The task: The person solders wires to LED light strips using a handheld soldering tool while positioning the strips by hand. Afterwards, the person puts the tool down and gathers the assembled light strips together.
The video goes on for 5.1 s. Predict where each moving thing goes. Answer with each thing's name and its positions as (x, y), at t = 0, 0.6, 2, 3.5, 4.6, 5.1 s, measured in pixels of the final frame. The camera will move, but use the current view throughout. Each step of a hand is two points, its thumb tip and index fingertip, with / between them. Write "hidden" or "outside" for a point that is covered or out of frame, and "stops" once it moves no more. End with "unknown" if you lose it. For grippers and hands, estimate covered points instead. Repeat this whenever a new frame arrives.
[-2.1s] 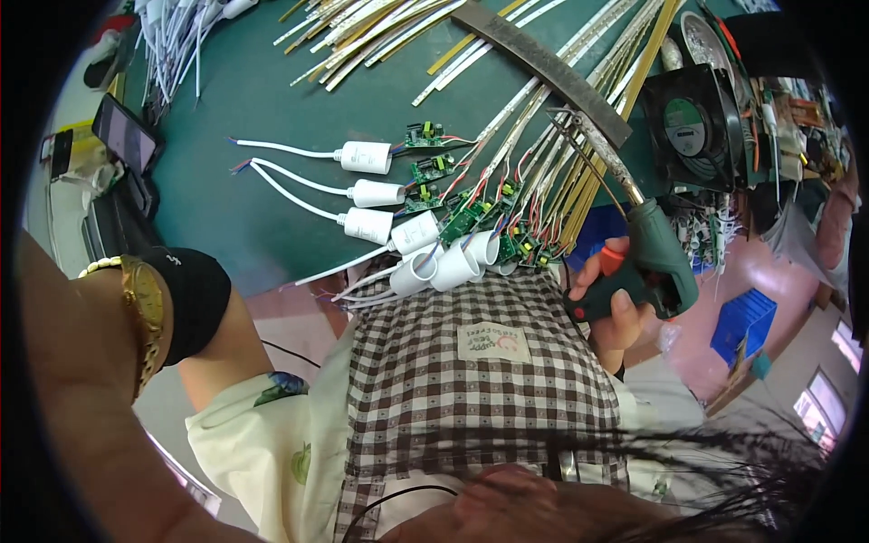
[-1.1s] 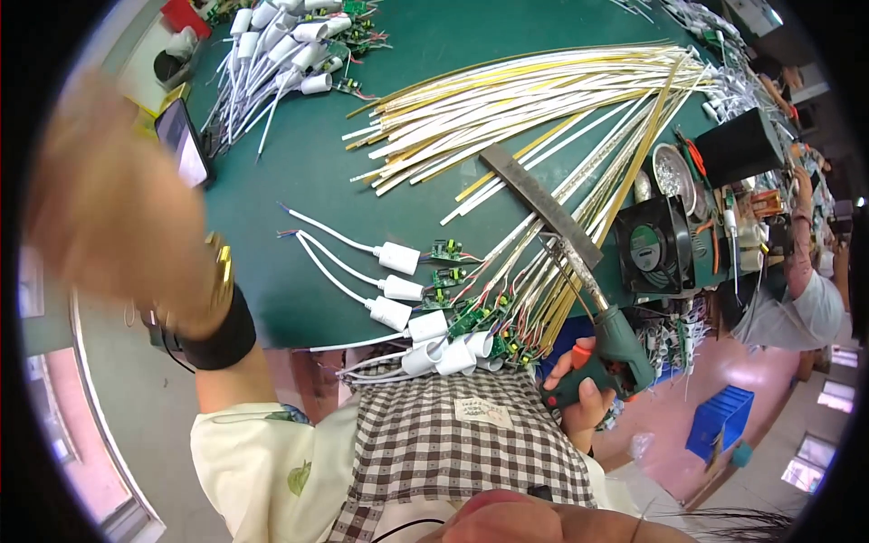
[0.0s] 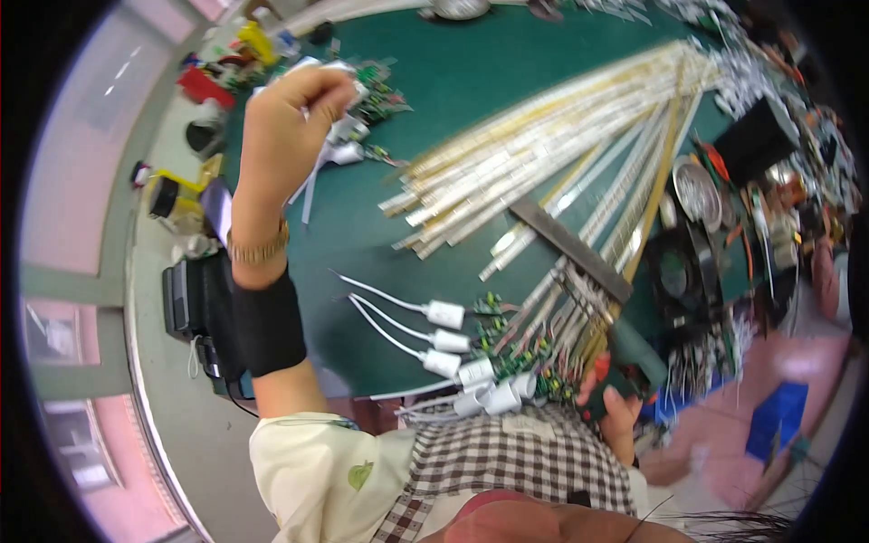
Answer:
green soldering gun: (631, 353) (603, 343) (586, 342) (613, 333) (620, 336) (601, 351)
white socket with cable and driver board: (339, 76) hidden (405, 288) (405, 285) hidden hidden
left hand: (346, 94)/(345, 87) (472, 282)/(474, 276) (484, 274)/(485, 269) stops
right hand: (608, 390)/(603, 356) (585, 384)/(575, 347) (571, 383)/(567, 347) (594, 374)/(581, 335) (597, 375)/(587, 340) (575, 387)/(569, 361)

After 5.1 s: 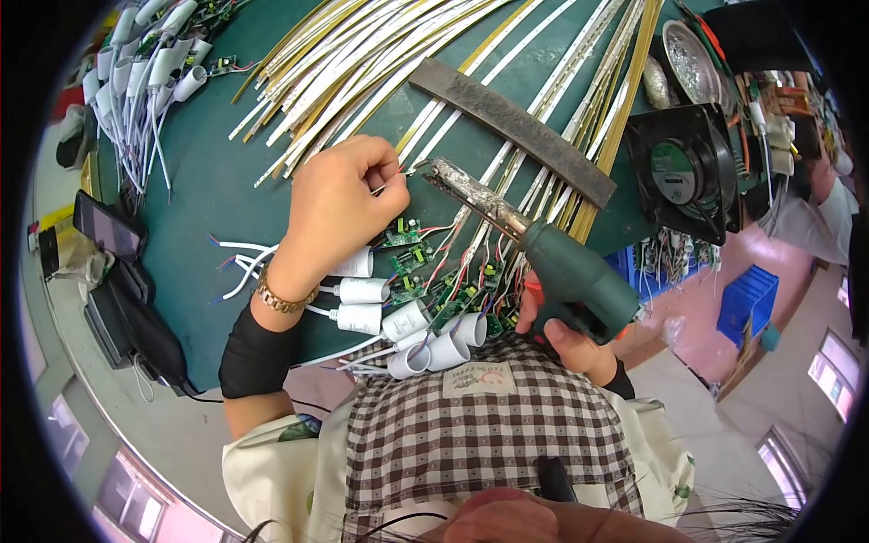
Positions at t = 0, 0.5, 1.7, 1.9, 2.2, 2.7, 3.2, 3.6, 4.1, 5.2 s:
green soldering gun: (570, 271) (549, 270) (621, 248) (608, 261) (615, 250) (604, 245) (574, 267) (568, 271) (552, 275) (588, 273)
right hand: (539, 322)/(527, 289) (523, 326)/(522, 319) (605, 321)/(568, 257) (592, 329)/(558, 263) (594, 318)/(563, 257) (588, 317)/(553, 254) (544, 327)/(530, 276) (544, 332)/(526, 270) (532, 337)/(522, 281) (561, 332)/(547, 266)

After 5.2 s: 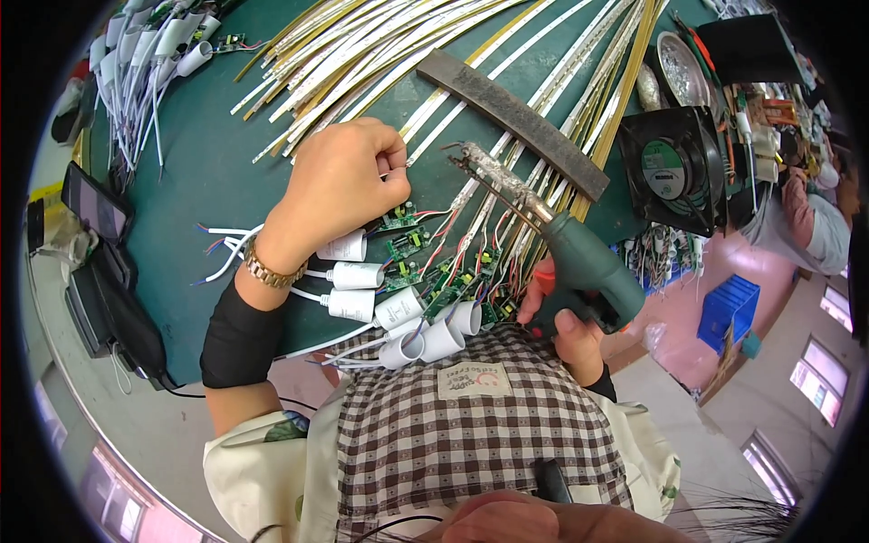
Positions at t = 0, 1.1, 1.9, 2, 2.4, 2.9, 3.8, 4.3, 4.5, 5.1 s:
green soldering gun: (584, 263) (611, 274) (616, 273) (618, 274) (613, 253) (600, 180) (471, 71) (494, 79) (502, 77) (561, 96)
white socket with cable and driver board: hidden (306, 219) (373, 269) stops
white socket with cable and driver board: (194, 58) (194, 58) (147, 78) (141, 81) (118, 94) (234, 244) (324, 270) (339, 261) (343, 256) (362, 234)
white LED strip: (497, 72) (524, 73) (557, 88) (557, 88) hidden hidden hidden hidden hidden hidden
left hand: (389, 173)/(387, 168) (401, 193)/(412, 180) (233, 55)/(253, 26) (235, 46)/(255, 20) (99, 74)/(92, 73) (286, 111)/(297, 134) (365, 133)/(372, 138) (412, 180)/(401, 177) (406, 174)/(403, 173) (373, 179)/(366, 178)
right hand: (559, 320)/(542, 258) (582, 321)/(573, 272) (592, 317)/(584, 270) (592, 317)/(585, 270) (593, 302)/(583, 256) (518, 254)/(527, 196) (390, 165)/(406, 103) (417, 170)/(434, 100) (418, 165)/(440, 95) (500, 167)/(504, 121)

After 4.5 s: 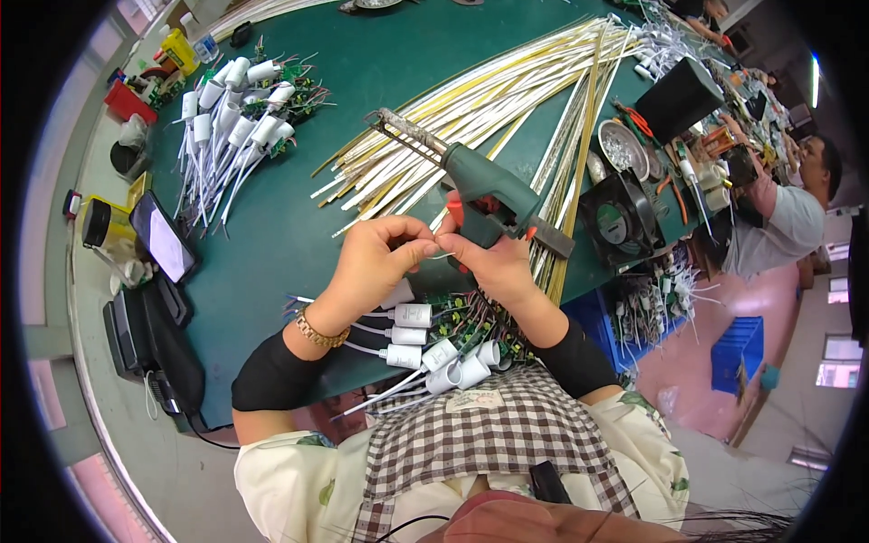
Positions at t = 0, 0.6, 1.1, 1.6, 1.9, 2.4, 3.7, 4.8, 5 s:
green soldering gun: (486, 183) (521, 189) (540, 316) (518, 319) (517, 322) (551, 287) (559, 290) (545, 297) (525, 318)
left hand: (434, 248)/(431, 248) (406, 260)/(400, 260) (405, 260)/(401, 263) (403, 259)/(402, 263) (404, 259)/(402, 264) (405, 260)/(401, 264) (390, 252)/(386, 252) (399, 259)/(397, 253) (398, 258)/(394, 254)
right hand: (441, 241)/(451, 198) (490, 238)/(490, 212) (513, 352)/(509, 322) (494, 354)/(497, 346) (493, 357)/(496, 350) (528, 331)/(517, 305) (549, 327)/(530, 303) (531, 336)/(515, 312) (509, 356)/(501, 322)

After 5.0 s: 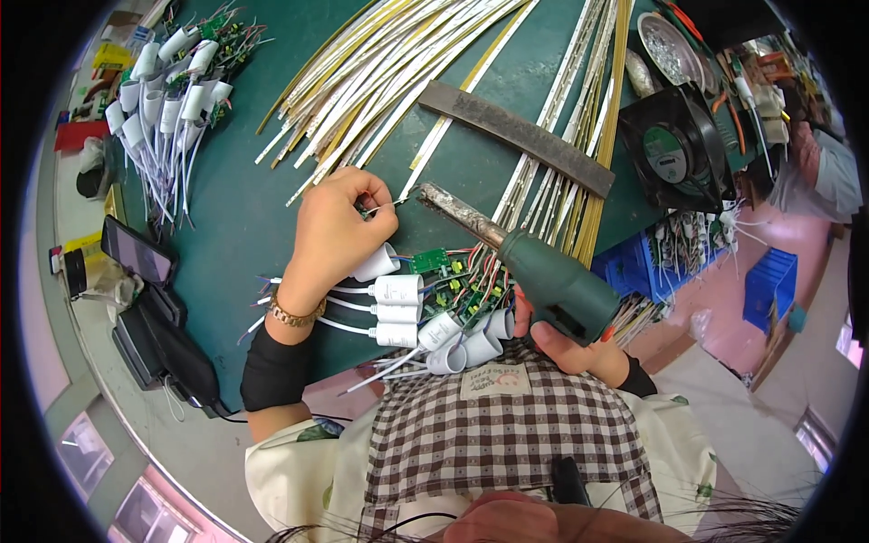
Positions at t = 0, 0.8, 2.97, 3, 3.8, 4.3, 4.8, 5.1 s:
green soldering gun: (550, 278) (564, 253) (585, 259) (586, 259) (594, 261) (587, 261) (579, 263) (576, 262)
right hand: (529, 330)/(519, 283) (536, 309)/(525, 272) (552, 314)/(540, 270) (552, 314)/(541, 270) (566, 313)/(553, 269) (559, 310)/(548, 270) (556, 313)/(540, 269) (554, 314)/(538, 268)

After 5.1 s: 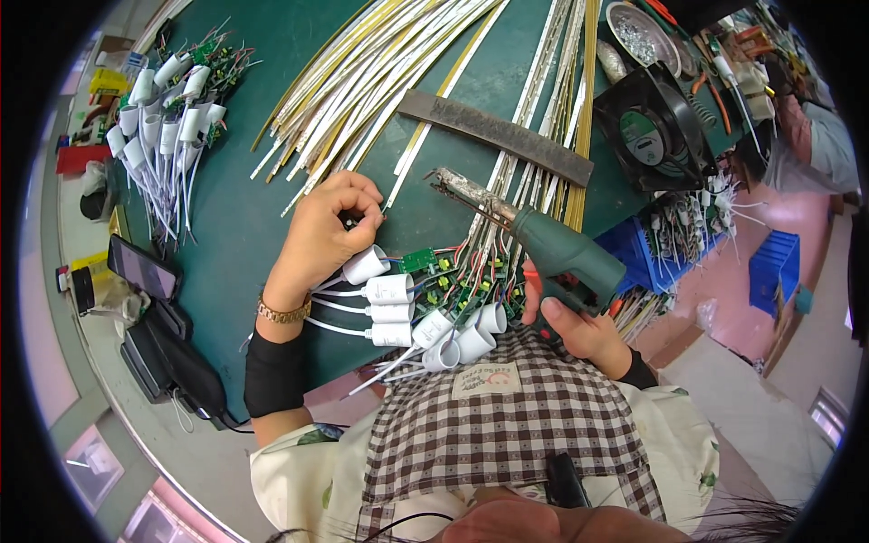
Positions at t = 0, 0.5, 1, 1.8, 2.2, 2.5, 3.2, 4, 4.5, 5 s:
green soldering gun: (562, 252) (560, 255) (552, 258) (560, 274) (561, 272) (560, 286) (541, 289) (574, 277) stops
white socket with cable and driver board: (365, 265) (368, 265) (376, 265) (382, 269) (383, 268) (383, 269) hidden hidden hidden hidden
left hand: (375, 218)/(371, 218) (376, 212)/(374, 210) (387, 218)/(384, 214) (396, 218)/(392, 214) (395, 217)/(391, 211) (393, 219)/(390, 214) (396, 219)/(392, 214) (397, 218)/(394, 212) (399, 215)/(394, 210) (396, 226)/(389, 210)
right hand: (543, 305)/(526, 262) (540, 308)/(523, 262) (536, 310)/(516, 265) (536, 320)/(525, 310) (535, 320)/(526, 306) (538, 332)/(523, 291) (531, 334)/(520, 311) (546, 328)/(537, 294) (555, 330)/(544, 282) (550, 328)/(542, 283)

